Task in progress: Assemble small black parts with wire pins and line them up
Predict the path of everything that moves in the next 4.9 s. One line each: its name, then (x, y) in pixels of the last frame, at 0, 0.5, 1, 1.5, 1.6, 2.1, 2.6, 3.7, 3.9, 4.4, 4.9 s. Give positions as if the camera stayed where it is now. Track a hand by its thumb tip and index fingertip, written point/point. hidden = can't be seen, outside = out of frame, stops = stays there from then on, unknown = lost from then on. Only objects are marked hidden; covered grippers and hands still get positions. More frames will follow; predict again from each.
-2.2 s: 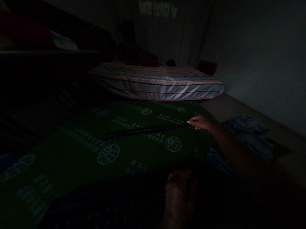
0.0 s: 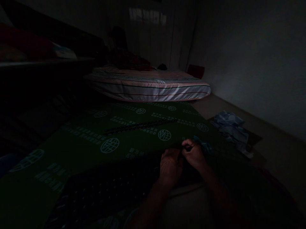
thin black pry tool: (188, 147) (188, 148) (191, 149) (192, 150) (191, 150) (195, 148) (189, 152) hidden hidden hidden hidden
small black keycap: hidden hidden hidden hidden hidden (181, 149) (179, 147) (182, 124) (180, 123) (178, 120) (177, 121)
left hand: (179, 159)/(182, 154) (179, 156)/(182, 155) (180, 156)/(183, 155) (181, 155)/(184, 153) (181, 155)/(184, 152) (179, 153)/(179, 149) (178, 150)/(177, 147) (174, 152)/(177, 150) (175, 153)/(178, 151) (177, 155)/(179, 152) (177, 156)/(180, 153)
right hand: (184, 150)/(182, 147) (184, 150)/(182, 148) (186, 150)/(184, 149) (184, 149)/(184, 150) (183, 148)/(184, 151) (187, 144)/(184, 143) (184, 151)/(178, 147) (183, 127)/(182, 125) (181, 125)/(181, 123) (179, 122)/(178, 120) (180, 122)/(178, 120)

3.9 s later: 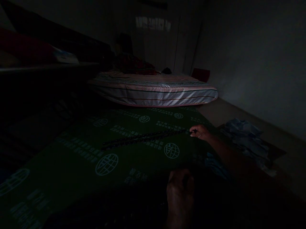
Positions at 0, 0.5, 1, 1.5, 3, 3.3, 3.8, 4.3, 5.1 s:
thin black pry tool: hidden hidden hidden hidden hidden hidden (219, 196) (224, 194) (232, 186)
left hand: (188, 179)/(192, 176) (191, 182)/(194, 177) (191, 183)/(194, 178) (191, 183)/(194, 179) (189, 182)/(194, 178) (189, 180)/(194, 176) (194, 183)/(202, 181) (202, 191)/(210, 202) (193, 179)/(198, 178)
right hand: (191, 136)/(190, 134) (189, 132)/(187, 130) (189, 132)/(187, 130) (189, 132)/(186, 130) (191, 128)/(192, 127) (201, 144)/(204, 152) (203, 190)/(208, 198) (209, 186)/(212, 197) (221, 177)/(220, 182)

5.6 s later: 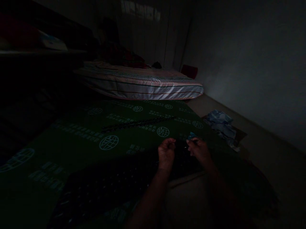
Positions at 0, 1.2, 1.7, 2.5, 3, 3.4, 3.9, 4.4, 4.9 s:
thin black pry tool: (193, 142) (187, 143) (187, 142) (189, 143) (189, 144) (190, 143) (190, 144) (192, 143) (194, 142)
left hand: (173, 144)/(175, 141) (180, 152)/(183, 147) (181, 149)/(183, 149) (181, 148)/(184, 148) (182, 148)/(185, 149) (182, 148)/(184, 149) (182, 148)/(184, 148) (182, 147)/(184, 147) (180, 144)/(182, 142)
right hand: (187, 140)/(189, 144) (185, 144)/(184, 142) (185, 144)/(184, 142) (186, 144)/(186, 143) (187, 144)/(186, 143) (187, 144)/(187, 143) (187, 144)/(187, 143) (187, 141)/(188, 142) (188, 140)/(186, 138)

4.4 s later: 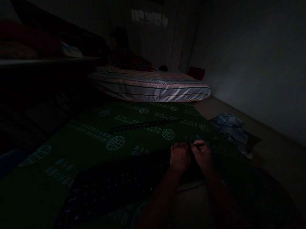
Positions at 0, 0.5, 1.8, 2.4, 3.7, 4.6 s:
thin black pry tool: (198, 146) (201, 146) (194, 133) hidden hidden hidden
small black keycap: hidden (188, 144) (189, 132) (185, 121) stops
left hand: (188, 151)/(189, 151) (185, 147)/(188, 145) (183, 144)/(184, 143) (183, 149)/(187, 150) stops
right hand: (192, 144)/(194, 145) (194, 143)/(192, 141) (190, 135)/(186, 134) (187, 123)/(185, 123) (184, 122)/(182, 120) (185, 122)/(183, 120)

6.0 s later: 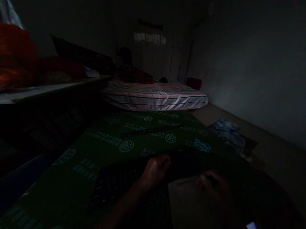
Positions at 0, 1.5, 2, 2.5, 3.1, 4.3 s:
black keyboard: (146, 174) hidden (146, 174) (148, 174) (151, 175) (151, 178)
thin black pry tool: (211, 180) (205, 185) (205, 185) (204, 185) (202, 186) (200, 188)
right hand: (201, 176)/(200, 181) (196, 185)/(195, 190) (195, 185)/(194, 188) (195, 185)/(194, 190) (193, 187)/(194, 195) (192, 189)/(193, 194)

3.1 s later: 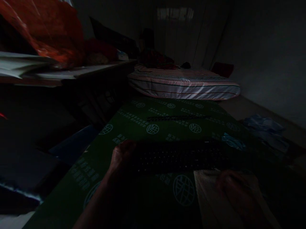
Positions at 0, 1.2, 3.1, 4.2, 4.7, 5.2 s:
black keyboard: (175, 156) (174, 159) (170, 166) (163, 168) stops
thin black pry tool: (235, 179) (233, 180) (201, 171) (141, 153) (138, 156) (137, 158)
left hand: (136, 145)/(136, 144) (135, 146)/(136, 145) (129, 163)/(132, 157) (129, 165)/(131, 161) (130, 166)/(132, 163) (132, 167)/(136, 161)
right hand: (224, 177)/(223, 184) (224, 178)/(222, 183) (199, 163)/(192, 169) (131, 159)/(137, 157) (130, 163)/(134, 162) (130, 162)/(133, 162)

